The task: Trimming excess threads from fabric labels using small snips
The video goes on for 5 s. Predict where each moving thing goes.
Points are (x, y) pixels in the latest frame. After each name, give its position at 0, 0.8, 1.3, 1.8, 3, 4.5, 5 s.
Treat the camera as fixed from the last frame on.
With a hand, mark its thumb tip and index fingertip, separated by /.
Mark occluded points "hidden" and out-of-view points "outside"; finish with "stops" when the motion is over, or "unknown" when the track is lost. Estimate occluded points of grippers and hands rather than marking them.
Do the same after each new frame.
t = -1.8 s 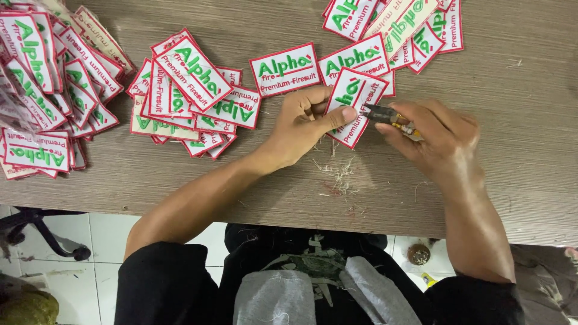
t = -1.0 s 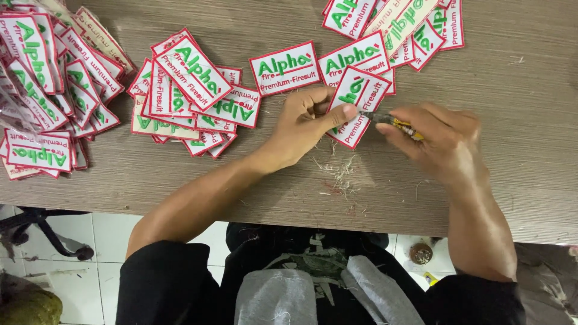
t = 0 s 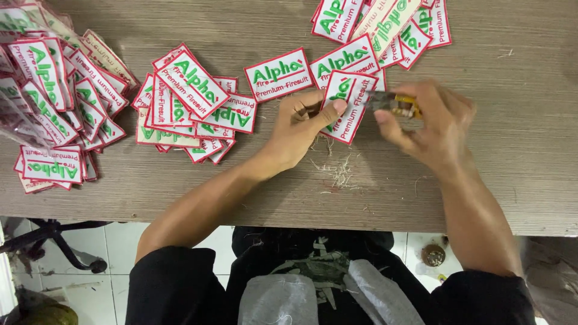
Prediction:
red-bordered Alpha fabric label: (347, 107) (347, 105) (349, 113) (354, 117) (343, 120) (344, 128) (350, 117)
yellow-handled thread snips: (396, 103) (395, 111) (393, 123) (462, 80) (380, 111) (380, 122) (387, 104)
left hand: (344, 104)/(316, 123) (345, 106)/(343, 104) (346, 113)/(348, 85) (351, 117)/(355, 108) (342, 116)/(349, 99) (354, 122)/(347, 87) (334, 101)/(340, 87)
right hand: (384, 109)/(397, 91) (377, 113)/(399, 102) (376, 123)/(402, 121) (424, 73)/(418, 84) (366, 115)/(383, 103) (360, 117)/(364, 119) (365, 104)/(368, 114)

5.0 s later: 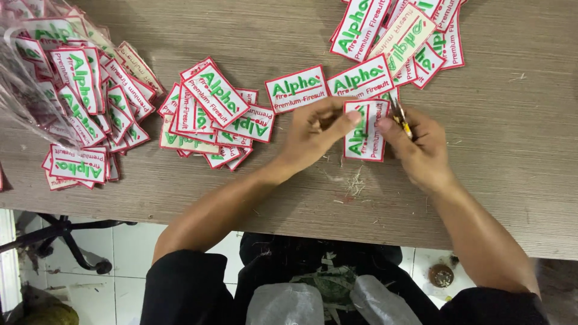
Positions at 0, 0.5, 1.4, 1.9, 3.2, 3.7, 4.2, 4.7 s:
red-bordered Alpha fabric label: (365, 130) (365, 136) (375, 133) (370, 123) (373, 116) stops
yellow-handled thread snips: (401, 119) (398, 124) (447, 118) (385, 133) (385, 120) (385, 121) (386, 125) (393, 116)
left hand: (351, 113)/(357, 101) (355, 116)/(359, 114) (356, 124)/(361, 120) (353, 112)/(361, 104) (351, 117)/(353, 105) (354, 114)/(353, 101) (354, 115)/(353, 105) (354, 117)/(353, 107)
right hand: (380, 118)/(382, 128) (380, 123)/(397, 118) (429, 101)/(426, 110) (376, 133)/(384, 127) (376, 120)/(385, 129) (373, 120)/(387, 129) (375, 121)/(383, 138) (382, 116)/(394, 132)

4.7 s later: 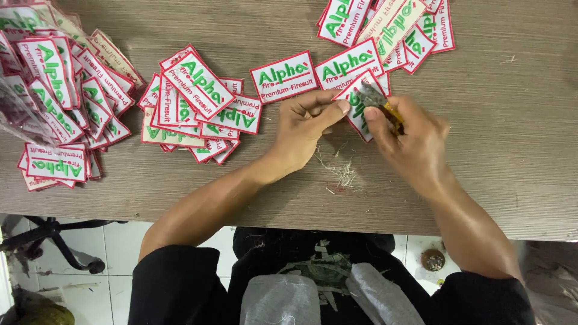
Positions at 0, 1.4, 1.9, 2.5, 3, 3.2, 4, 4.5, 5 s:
red-bordered Alpha fabric label: (364, 105) (366, 132) (355, 129) (347, 107) (354, 112) (352, 108) (359, 141) (378, 119) (415, 94)
yellow-handled thread snips: (384, 104) (464, 85) (405, 107) (394, 118) (407, 114) (399, 120) (398, 122) (423, 99) (477, 83)
left hand: (344, 106)/(343, 95) (357, 123)/(360, 110) (357, 118)/(361, 108) (340, 106)/(348, 108) (349, 117)/(357, 115) (341, 114)/(353, 112) (357, 125)/(364, 117) (341, 105)/(339, 62) (374, 196)/(390, 195)
right hand: (373, 104)/(385, 121) (426, 80)/(417, 92) (387, 108)/(380, 114) (379, 123)/(397, 127) (387, 118)/(390, 104) (391, 120)/(394, 130) (373, 122)/(382, 108) (402, 95)/(405, 113) (448, 75)/(449, 100)

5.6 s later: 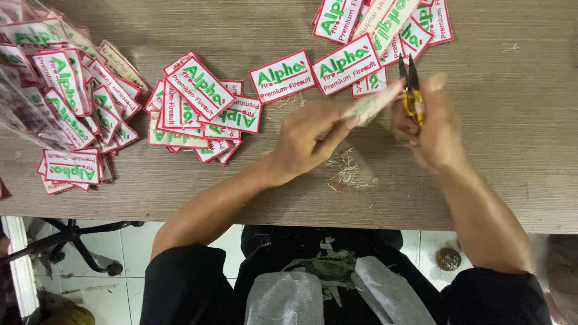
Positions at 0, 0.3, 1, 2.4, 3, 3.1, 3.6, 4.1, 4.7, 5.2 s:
red-bordered Alpha fabric label: (372, 105) (357, 99) (349, 122) (353, 137) (350, 121) (351, 122) (349, 118) (347, 118) (411, 70) (357, 117)
yellow-handled thread snips: (412, 93) (421, 89) (398, 111) (388, 122) (414, 98) (411, 100) (409, 100) (404, 108) (467, 78) (413, 127)
left hand: (353, 124)/(361, 109) (348, 113)/(348, 92) (351, 117)/(354, 89) (361, 129)/(370, 103) (349, 114)/(361, 87) (350, 114)/(362, 85) (348, 114)/(360, 84) (347, 109)/(359, 83) (327, 84)/(337, 70) (356, 109)/(356, 97)
right hand: (417, 81)/(384, 101) (419, 95)/(416, 92) (375, 116)/(396, 103) (373, 118)/(375, 104) (395, 103)/(422, 90) (390, 101)/(418, 90) (387, 104)/(404, 94) (384, 107)/(401, 101) (428, 74)/(433, 74) (368, 136)/(384, 104)

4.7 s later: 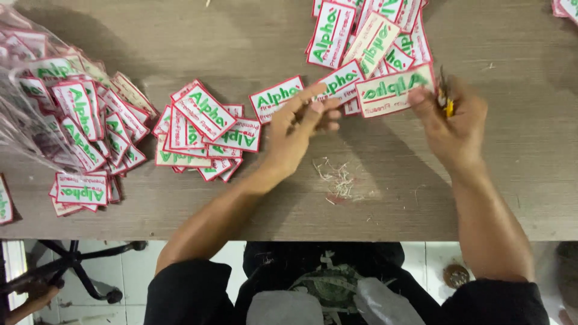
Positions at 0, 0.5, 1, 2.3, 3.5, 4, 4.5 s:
red-bordered Alpha fabric label: (396, 91) (350, 135) (352, 138) (343, 137) (339, 145) (340, 149) (341, 150)
yellow-handled thread snips: (446, 97) (400, 141) (412, 114) (365, 127) (366, 132) stops
left hand: (321, 106)/(329, 93) (348, 127)/(348, 116) (344, 133)/(344, 121) (333, 119)/(339, 112) (335, 121)/(336, 114) (336, 126)/(338, 117) (336, 128)/(338, 118)
right hand: (411, 94)/(416, 94) (360, 151)/(373, 121) (384, 107)/(387, 113) (352, 129)/(367, 121) (351, 130)/(366, 132) (351, 134)/(365, 138) (353, 134)/(363, 139)

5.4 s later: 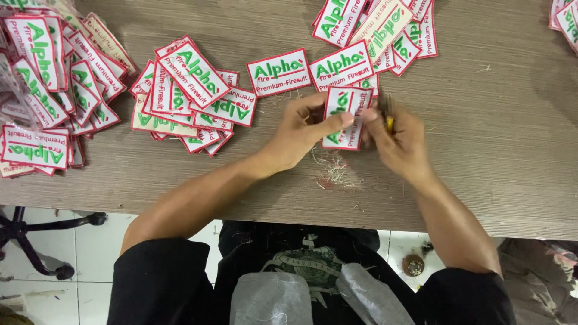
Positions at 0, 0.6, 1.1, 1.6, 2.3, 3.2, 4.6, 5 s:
red-bordered Alpha fabric label: (346, 118) (339, 114) (336, 116) (330, 114) (335, 118) (331, 113) (344, 133) (342, 129)
yellow-handled thread snips: (387, 116) (387, 101) (382, 105) (378, 108) (391, 124) (389, 104) (386, 119) (393, 107)
left hand: (353, 117)/(355, 103) (345, 108)/(345, 105) (347, 107)/(348, 102) (342, 105)/(342, 102) (345, 110)/(346, 113) (342, 103)/(341, 105) (353, 126)/(350, 129) (352, 120)/(350, 111)
right hand: (370, 108)/(365, 118) (370, 102)/(389, 89) (366, 106)/(385, 97) (361, 107)/(377, 100) (367, 117)/(378, 103) (373, 107)/(391, 97) (357, 107)/(364, 102) (365, 101)/(369, 105)

